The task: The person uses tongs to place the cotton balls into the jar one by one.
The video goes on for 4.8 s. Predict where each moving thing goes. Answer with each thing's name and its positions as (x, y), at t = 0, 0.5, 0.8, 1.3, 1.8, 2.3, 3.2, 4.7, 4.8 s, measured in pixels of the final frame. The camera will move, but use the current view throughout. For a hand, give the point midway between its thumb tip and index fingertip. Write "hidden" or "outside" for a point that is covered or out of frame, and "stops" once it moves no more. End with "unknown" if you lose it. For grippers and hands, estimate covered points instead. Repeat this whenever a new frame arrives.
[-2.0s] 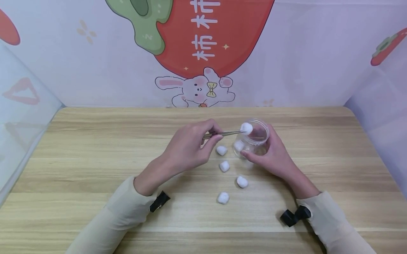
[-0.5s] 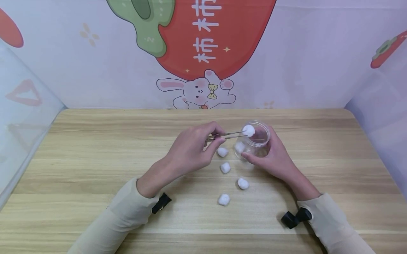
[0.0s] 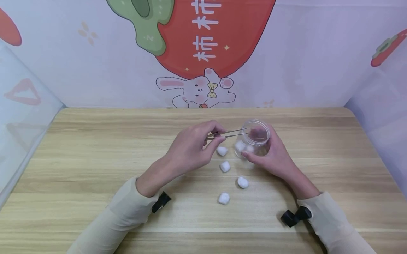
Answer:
metal tweezers: (225, 134) (221, 138) (216, 142) (207, 148) stops
left hand: (224, 138) (221, 142) (217, 145) (207, 152) (203, 156) stops

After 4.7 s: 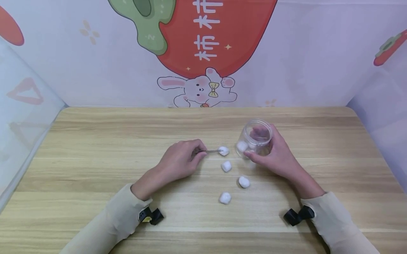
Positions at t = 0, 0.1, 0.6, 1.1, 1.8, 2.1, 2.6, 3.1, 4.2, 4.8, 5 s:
metal tweezers: (207, 151) (207, 150) (204, 148) (204, 147) (204, 141) (207, 135) (217, 130) (224, 130) (227, 129) (218, 141) (217, 150)
white cotton ball: (223, 151) (223, 150) (222, 147) (224, 146) (225, 138) (229, 131) (241, 125) (247, 127) hidden hidden hidden
left hand: (206, 155) (205, 155) (203, 153) (205, 152) (204, 145) (207, 140) (218, 134) (224, 135) (226, 135) (218, 146) (218, 153)

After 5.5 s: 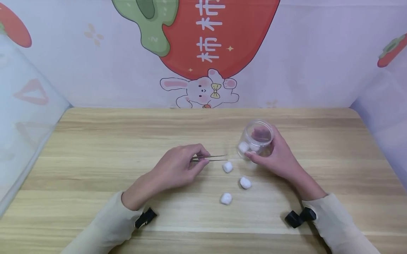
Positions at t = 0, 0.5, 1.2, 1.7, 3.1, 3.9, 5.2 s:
metal tweezers: (209, 159) (210, 162) (212, 165) (212, 166) (212, 161) (214, 143) (227, 131)
white cotton ball: (228, 167) (228, 167) (228, 168) (229, 168) (232, 163) (236, 142) (250, 129)
left hand: (209, 162) (209, 165) (212, 169) (212, 169) (212, 164) (213, 147) (227, 135)

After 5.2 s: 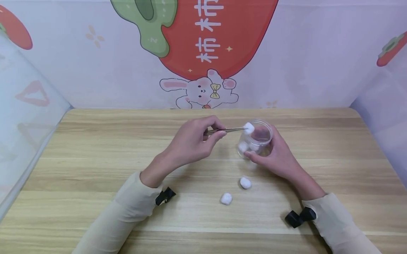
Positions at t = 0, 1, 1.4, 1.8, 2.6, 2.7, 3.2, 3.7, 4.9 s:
metal tweezers: (226, 131) (230, 131) (229, 133) (224, 142) (214, 166) (211, 170) (207, 185) (208, 193) (207, 184)
white cotton ball: (226, 198) (226, 198) (226, 198) (226, 198) (226, 198) (226, 198) (226, 198) (226, 198) (225, 189)
left hand: (226, 135) (229, 135) (229, 137) (224, 146) (213, 170) (210, 174) (207, 189) (208, 197) (206, 186)

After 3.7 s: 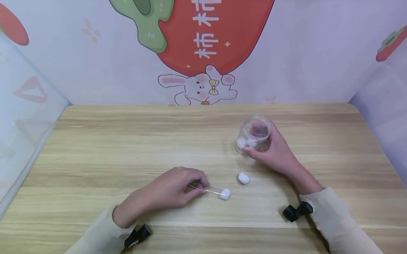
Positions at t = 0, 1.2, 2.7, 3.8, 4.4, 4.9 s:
metal tweezers: (206, 189) (206, 180) (207, 138) (219, 127) (223, 128) (226, 128)
white cotton ball: (225, 194) (223, 185) (229, 134) (242, 123) (246, 126) (248, 125)
left hand: (206, 193) (205, 182) (208, 142) (220, 132) (224, 133) (226, 132)

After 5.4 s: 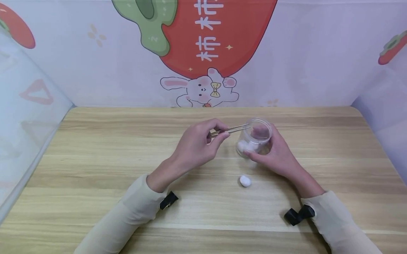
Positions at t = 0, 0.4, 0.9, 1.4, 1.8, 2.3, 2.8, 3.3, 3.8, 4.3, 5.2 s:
metal tweezers: (228, 131) (225, 139) (223, 168) (227, 176) (228, 177) (227, 178) (226, 173) (225, 166) (226, 159) (224, 150) (226, 133)
white cotton ball: (245, 181) (245, 181) (245, 181) (245, 181) (246, 180) (245, 181) (244, 177) (246, 169) (248, 160) (248, 149) (249, 129)
left hand: (229, 135) (224, 144) (226, 171) (228, 181) (229, 181) (227, 181) (226, 177) (225, 170) (225, 163) (224, 155) (226, 139)

